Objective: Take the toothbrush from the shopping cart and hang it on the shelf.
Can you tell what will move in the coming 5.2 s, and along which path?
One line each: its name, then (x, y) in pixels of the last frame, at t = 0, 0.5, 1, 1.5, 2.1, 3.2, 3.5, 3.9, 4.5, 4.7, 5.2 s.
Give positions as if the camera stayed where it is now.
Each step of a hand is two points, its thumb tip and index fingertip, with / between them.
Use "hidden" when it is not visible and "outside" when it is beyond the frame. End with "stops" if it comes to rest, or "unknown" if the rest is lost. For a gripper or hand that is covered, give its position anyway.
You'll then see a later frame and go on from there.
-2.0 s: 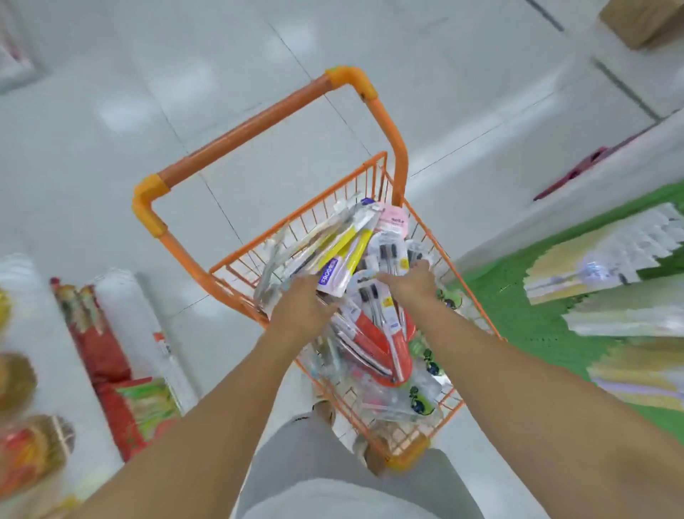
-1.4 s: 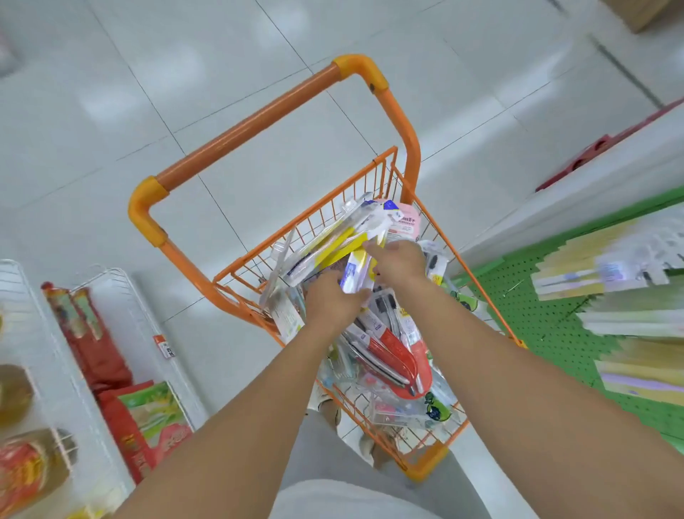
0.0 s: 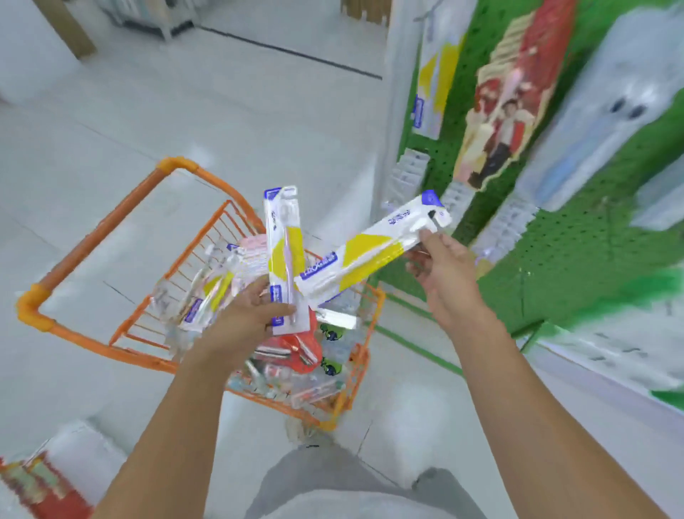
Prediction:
yellow and white toothbrush pack: (286, 258) (484, 317) (421, 196) (348, 81) (366, 82) (390, 105) (399, 86) (417, 71) hidden hidden hidden
yellow and white toothbrush pack: (369, 250) (553, 371) (482, 239) (388, 92) (400, 93) outside hidden hidden hidden hidden hidden
yellow and white toothbrush pack: hidden hidden hidden hidden hidden hidden hidden hidden (169, 266) (161, 260) (177, 250)
left hand: (296, 317)/(295, 287) (491, 359)/(486, 348) (434, 254)/(436, 223) (353, 127)/(357, 98) (372, 124)/(375, 97) (381, 152)/(381, 148) (381, 138)/(367, 123) (329, 207)/(320, 199) (152, 306)/(141, 301) (171, 292)/(163, 276) (187, 287)/(174, 265)
right hand: (419, 235)/(417, 239) (573, 333)/(568, 332) (505, 191)/(498, 188) (418, 42)/(411, 50) (426, 50)/(420, 53) (402, 66)/(397, 98) (416, 59)/(415, 86) (407, 102)/(397, 121) (189, 264)/(208, 262) (173, 251)/(198, 258) (196, 259)/(196, 257)

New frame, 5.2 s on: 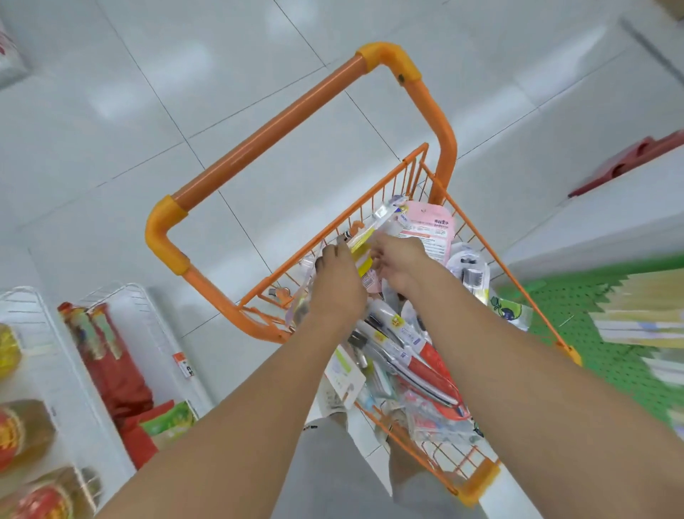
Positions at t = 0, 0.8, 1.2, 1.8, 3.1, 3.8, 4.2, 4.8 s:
yellow and white toothbrush pack: (366, 238) (361, 215) (292, 246) outside outside outside outside hidden
yellow and white toothbrush pack: hidden (381, 247) (358, 256) outside outside hidden hidden hidden
left hand: (351, 286)/(340, 242) (369, 259)/(342, 263) (308, 285)/(289, 282) outside outside outside outside (353, 342)/(314, 308)
right hand: (371, 246)/(372, 243) (405, 230)/(402, 240) (365, 246)/(370, 244) outside outside outside outside (390, 367)/(407, 317)

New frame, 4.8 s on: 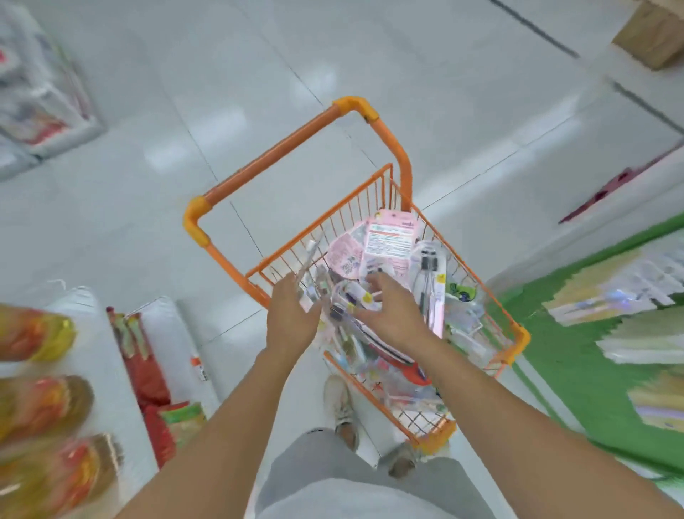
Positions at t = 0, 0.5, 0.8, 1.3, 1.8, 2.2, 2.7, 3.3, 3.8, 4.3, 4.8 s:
yellow and white toothbrush pack: hidden (317, 255) (311, 262) (300, 230) (325, 250) (451, 279) outside outside outside outside outside
pale green and white toothbrush pack: hidden hidden hidden (347, 301) (359, 293) (463, 304) outside outside outside outside outside
left hand: (323, 298)/(297, 275) (300, 294)/(315, 268) (303, 283)/(309, 261) (305, 256)/(295, 260) (333, 275)/(338, 274) (488, 316)/(480, 288) outside outside outside outside outside
right hand: (347, 311)/(364, 280) (320, 247)/(329, 256) (338, 250)/(335, 258) (320, 302)/(348, 317) (382, 280)/(366, 285) (557, 282)/(541, 287) outside outside outside outside outside

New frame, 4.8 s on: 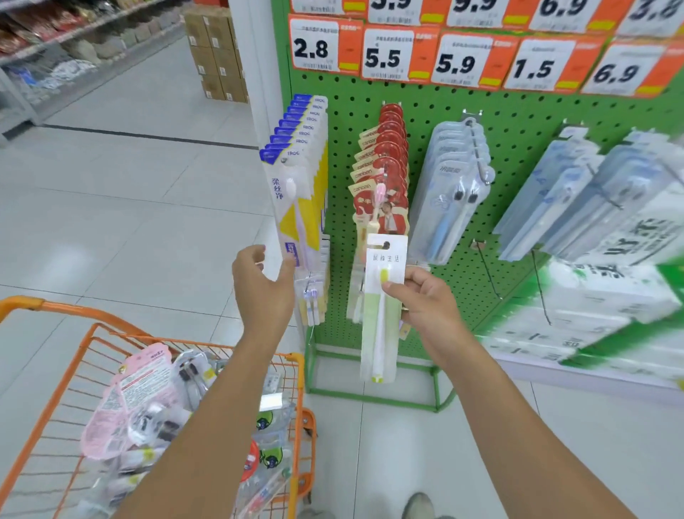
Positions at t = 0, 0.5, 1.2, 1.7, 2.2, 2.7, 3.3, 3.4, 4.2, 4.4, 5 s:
pale green and white toothbrush pack: (382, 308) (395, 367) (350, 345) (358, 301) (356, 306) stops
red Colgate twin toothbrush pack: hidden hidden hidden hidden hidden (149, 490) (172, 476) (138, 505) (203, 430) (308, 370) (471, 346)
red Colgate twin toothbrush pack: hidden hidden hidden hidden hidden (170, 445) (170, 444) (188, 455) (258, 403) (349, 357) (525, 343)
left hand: (289, 254)/(267, 247) (398, 351)/(401, 348) (347, 329)/(346, 327) (340, 325)/(338, 322) (210, 447)/(204, 446) (168, 492)/(144, 494) (168, 455)/(166, 474) (146, 486)/(136, 497) (225, 425)/(218, 412) (333, 373)/(329, 359) (482, 339)/(470, 331)
right hand: (383, 286)/(382, 274) (408, 348)/(407, 347) (369, 317)/(370, 321) (368, 289)/(369, 294) (260, 438)/(262, 432) (193, 483)/(201, 459) (204, 454)/(222, 462) (198, 438)/(217, 439) (282, 430)/(269, 405) (360, 392)/(350, 362) (527, 340)/(522, 335)

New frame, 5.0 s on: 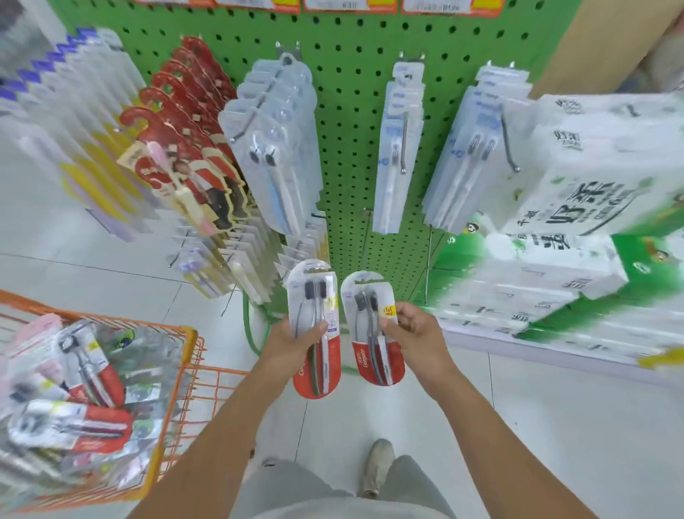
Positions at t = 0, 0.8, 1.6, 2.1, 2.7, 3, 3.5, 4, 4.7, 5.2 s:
red Colgate twin toothbrush pack: (314, 329) (309, 320) (350, 326) (361, 282) (358, 240) stops
red Colgate twin toothbrush pack: (373, 327) (364, 272) (362, 230) (362, 230) hidden hidden hidden hidden hidden hidden
red Colgate twin toothbrush pack: (71, 426) (71, 426) (71, 426) (71, 426) (71, 426) (71, 426) (71, 426) (55, 425) (3, 436) (141, 351)
red Colgate twin toothbrush pack: (91, 364) (91, 364) (91, 364) (91, 364) (91, 364) (91, 364) (91, 364) (91, 364) (66, 371) (178, 325)
left hand: (327, 322)/(324, 312) (316, 312)/(315, 302) (340, 311)/(345, 312) (335, 290)/(326, 283) (239, 373)/(245, 365) (65, 440)/(61, 441) outside (23, 431)/(20, 445) outside (122, 364)/(129, 345)
right hand: (380, 323)/(377, 317) (371, 267)/(368, 289) (369, 299)/(363, 300) (377, 271)/(373, 275) (293, 362)/(290, 367) (151, 421)/(146, 419) (47, 447)/(66, 414) (46, 439)/(42, 440) (54, 390)/(57, 381) (161, 326)/(166, 325)

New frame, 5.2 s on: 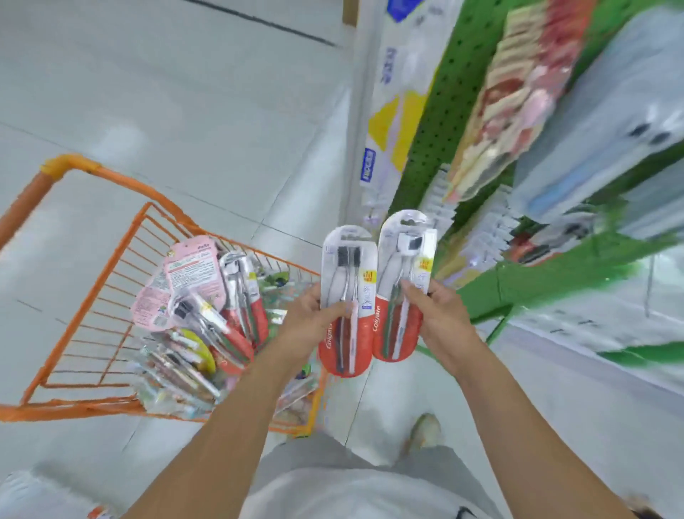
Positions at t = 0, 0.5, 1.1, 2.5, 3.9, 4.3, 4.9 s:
red Colgate twin toothbrush pack: (348, 301) (521, 325) (524, 330) (548, 302) hidden hidden hidden
red Colgate twin toothbrush pack: (403, 286) (588, 334) (566, 295) (580, 242) hidden hidden hidden
red Colgate twin toothbrush pack: (212, 330) (212, 330) (212, 330) (212, 330) (217, 324) (222, 324) (258, 287)
red Colgate twin toothbrush pack: (245, 297) (245, 297) (245, 297) (245, 297) (243, 293) (242, 287) (309, 286)
left hand: (351, 313)/(351, 295) (547, 332)/(541, 320) (555, 320)/(547, 311) (551, 301)/(536, 290) (229, 338)/(219, 366) (235, 329)/(216, 362) (258, 347)/(251, 322)
right hand: (400, 285)/(393, 283) (596, 336)/(594, 324) (583, 288)/(565, 299) (572, 298)/(572, 308) (244, 310)/(249, 312) (249, 303)/(253, 307) (315, 314)/(301, 285)

